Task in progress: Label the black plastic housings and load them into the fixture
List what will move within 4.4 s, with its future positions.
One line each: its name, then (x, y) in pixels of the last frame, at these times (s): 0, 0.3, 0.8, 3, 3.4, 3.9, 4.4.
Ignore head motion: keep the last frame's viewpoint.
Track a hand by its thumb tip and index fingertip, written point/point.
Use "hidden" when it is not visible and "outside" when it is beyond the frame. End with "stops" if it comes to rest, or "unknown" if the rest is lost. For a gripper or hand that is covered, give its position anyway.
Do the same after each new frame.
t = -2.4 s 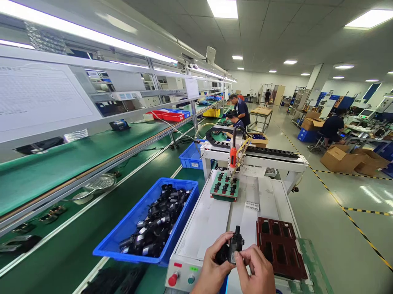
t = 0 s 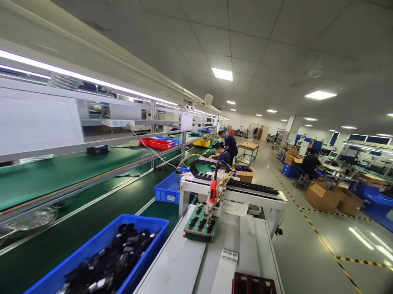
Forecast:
bunch of black plastic housings: outside outside hidden hidden hidden hidden (256, 289)

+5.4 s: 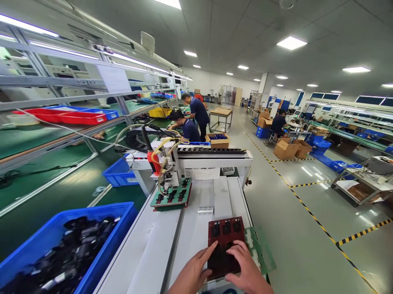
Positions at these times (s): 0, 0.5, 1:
left hand: (203, 276)/(217, 243) (213, 268)/(221, 252) (213, 265)/(216, 256)
right hand: (232, 275)/(227, 255) (233, 262)/(228, 252) (261, 237)/(264, 246)

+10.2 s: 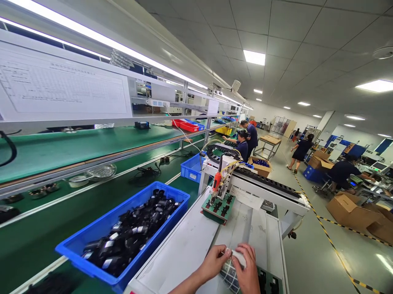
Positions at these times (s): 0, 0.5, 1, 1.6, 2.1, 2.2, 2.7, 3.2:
white label sheet: (233, 270) (232, 268) (234, 264) (232, 262) (233, 262) (232, 263) (233, 265) (234, 267)
left hand: (234, 253)/(226, 261) (234, 273)/(231, 262) (233, 263)/(229, 254) (235, 248)/(231, 249) (236, 244)/(232, 249) (236, 245)/(232, 250) (236, 246)/(230, 253) (238, 248)/(230, 256)
right hand: (235, 255)/(236, 250) (237, 251)/(235, 252) (237, 260)/(243, 243) (243, 252)/(250, 240) (246, 251)/(252, 240) (244, 253)/(248, 241) (245, 252)/(250, 238) (243, 249)/(254, 234)

